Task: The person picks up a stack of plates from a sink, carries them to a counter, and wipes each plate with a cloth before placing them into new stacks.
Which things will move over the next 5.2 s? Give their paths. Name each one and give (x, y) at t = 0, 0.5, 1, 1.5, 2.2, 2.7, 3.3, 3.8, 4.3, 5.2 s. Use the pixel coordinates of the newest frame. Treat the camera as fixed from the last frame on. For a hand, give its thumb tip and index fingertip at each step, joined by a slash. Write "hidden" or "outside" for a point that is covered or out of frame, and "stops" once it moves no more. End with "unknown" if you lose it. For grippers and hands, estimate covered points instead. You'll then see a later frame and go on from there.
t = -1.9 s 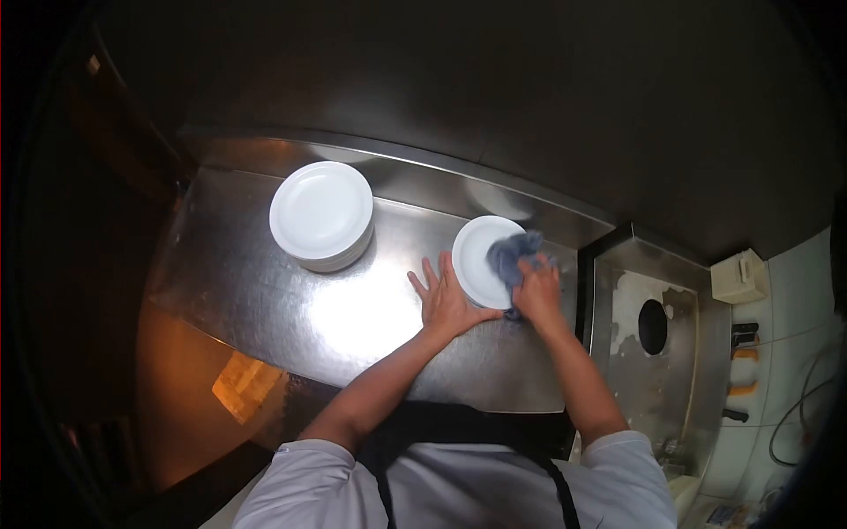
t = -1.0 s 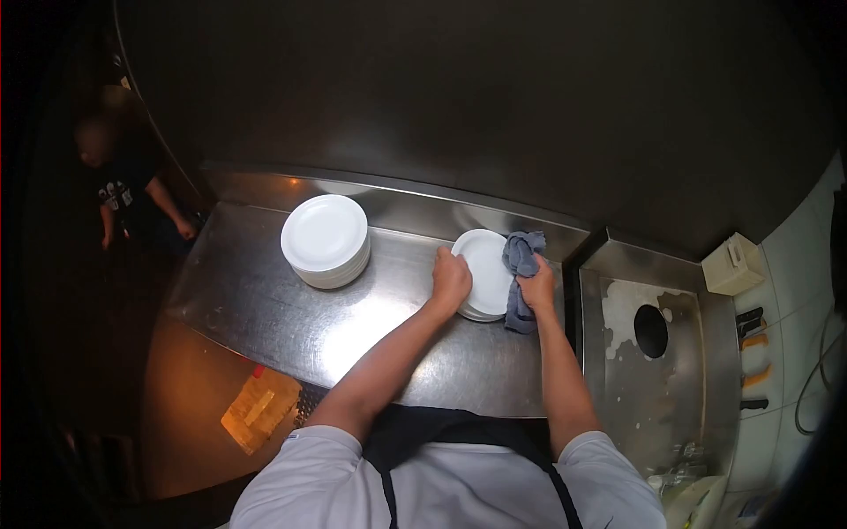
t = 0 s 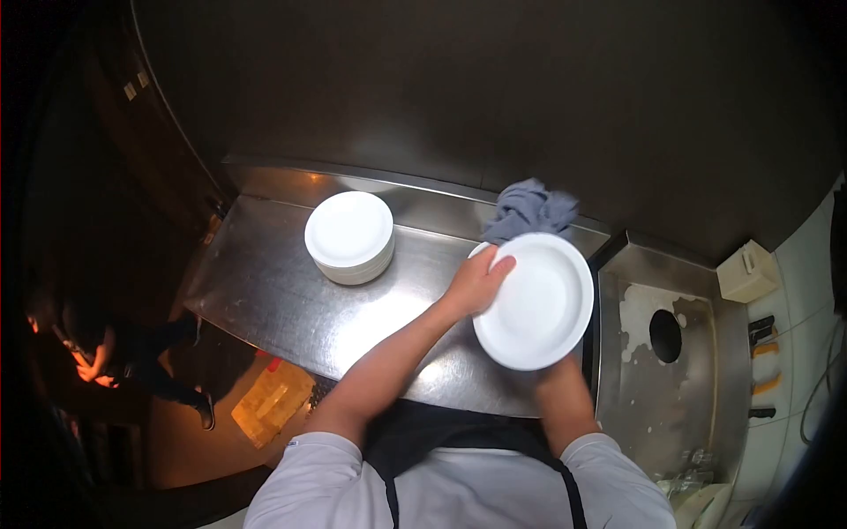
blue-grey cloth: (532, 212) (547, 251) (539, 236) (422, 321) (452, 319) (515, 248) (517, 253) (534, 258) (436, 252) (484, 253)
white plate: (532, 302) (471, 241) (461, 243) (330, 248) (348, 228) stops
white plate: (499, 272) (499, 272) (499, 272) (499, 272) (499, 272) (499, 272) (499, 272) (499, 272) (499, 272) (449, 265)
left hand: (506, 257)/(502, 256) (427, 233)/(424, 236) (418, 224)/(424, 222) (313, 263)/(309, 259) (332, 250)/(301, 255) (505, 321)/(457, 273) (506, 320)/(458, 269) (504, 322)/(455, 273) (452, 311)/(399, 273) (417, 268)/(408, 259)
right hand: (550, 252)/(526, 244) (516, 252)/(527, 232) (500, 241)/(503, 235) (408, 325)/(413, 305) (451, 313)/(462, 293) (498, 268)/(515, 246) (518, 282)/(515, 258) (533, 279)/(539, 256) (441, 279)/(438, 251) (477, 270)/(493, 244)

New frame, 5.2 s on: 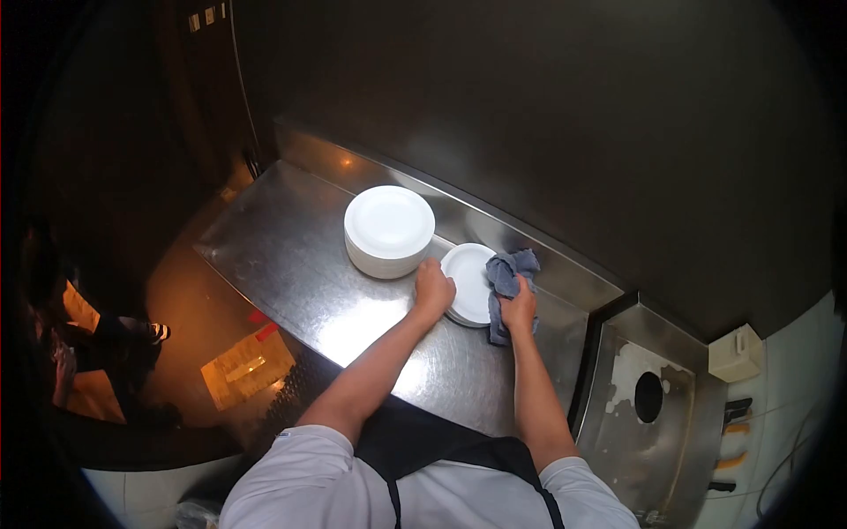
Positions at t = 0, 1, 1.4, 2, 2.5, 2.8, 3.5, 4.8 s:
blue-grey cloth: (508, 280) (555, 247) (507, 304) (443, 320) (447, 321) (448, 323) (486, 263) (450, 278)
white plate: (476, 283) (512, 340) (494, 259) (460, 232) (363, 233) (379, 223) (391, 220) (391, 220)
left hand: (446, 278)/(438, 267) (504, 292)/(498, 288) (463, 236)/(450, 240) (418, 227)/(421, 223) (343, 244)/(334, 236) (357, 240)/(336, 241) (472, 327)/(427, 273) (466, 323)/(434, 276)
right hand: (497, 295)/(518, 274) (547, 288)/(529, 277) (524, 284)/(527, 272) (438, 301)/(446, 291) (441, 320)/(448, 304) (443, 321)/(452, 303) (473, 284)/(490, 256) (442, 297)/(453, 277)

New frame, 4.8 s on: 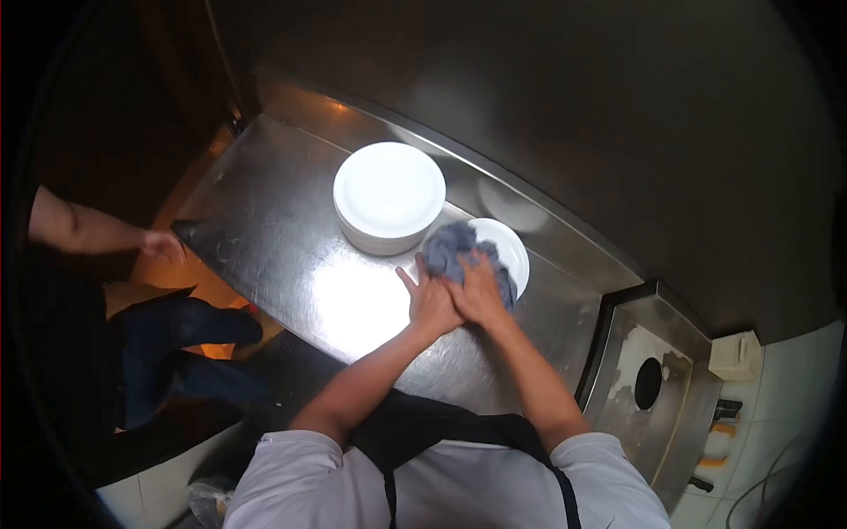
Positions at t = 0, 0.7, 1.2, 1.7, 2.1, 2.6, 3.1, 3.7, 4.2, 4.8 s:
blue-grey cloth: (461, 257) (529, 257) (596, 228) (585, 234) (607, 278) (565, 273) (450, 334) (511, 306) (509, 244) (499, 239)
white plate: (484, 264) (499, 266) (559, 300) (555, 322) (527, 247) (486, 248) (354, 204) (392, 189) stops
left hand: (476, 308)/(442, 253) (477, 247)/(462, 239) (539, 262)/(528, 253) (539, 277)/(530, 270) (483, 235)/(477, 226) (444, 223)/(450, 219) (326, 220)/(314, 212) (393, 221)/(349, 205) (484, 319)/(445, 257) (486, 317)/(449, 256)
right hand: (450, 280)/(464, 255) (520, 278)/(538, 255) (587, 281)/(576, 262) (587, 288)/(565, 269) (581, 281)/(585, 259) (530, 271)/(531, 261) (442, 335)/(451, 308) (509, 306)/(523, 285) (498, 264)/(510, 243) (490, 269)/(493, 247)

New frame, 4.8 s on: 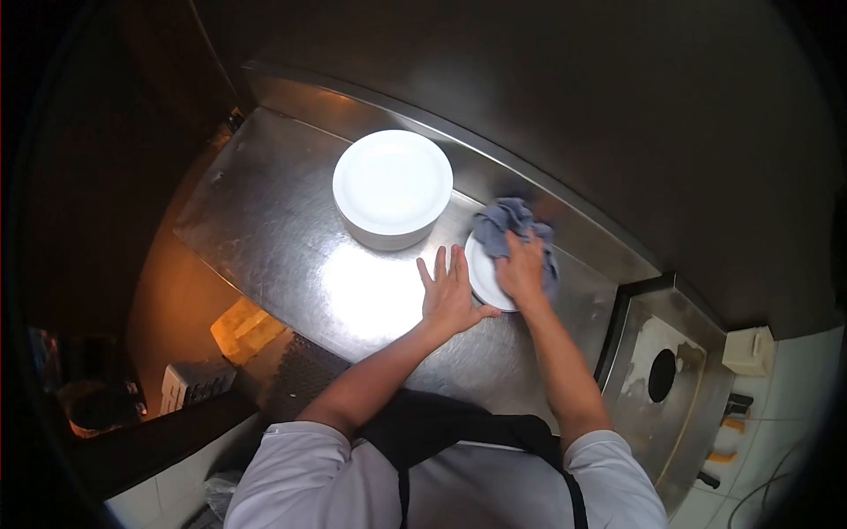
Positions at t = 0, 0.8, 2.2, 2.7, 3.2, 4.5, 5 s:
blue-grey cloth: (511, 230) (537, 254) (557, 323) (612, 278) (465, 330) (481, 275) (481, 262)
white plate: (506, 266) (507, 265) (546, 254) (537, 265) (365, 199) (390, 180) (390, 180)
left hand: (498, 313)/(458, 250) (483, 256)/(467, 238) (515, 226)/(498, 222) (505, 226)/(508, 217) (340, 218)/(327, 206) (499, 309)/(462, 254) (492, 308)/(472, 258)
right hand: (502, 261)/(505, 238) (536, 275)/(550, 252) (589, 303)/(582, 271) (591, 272)/(595, 253) (461, 331)/(468, 304) (491, 302)/(492, 269) (482, 294)/(490, 262)

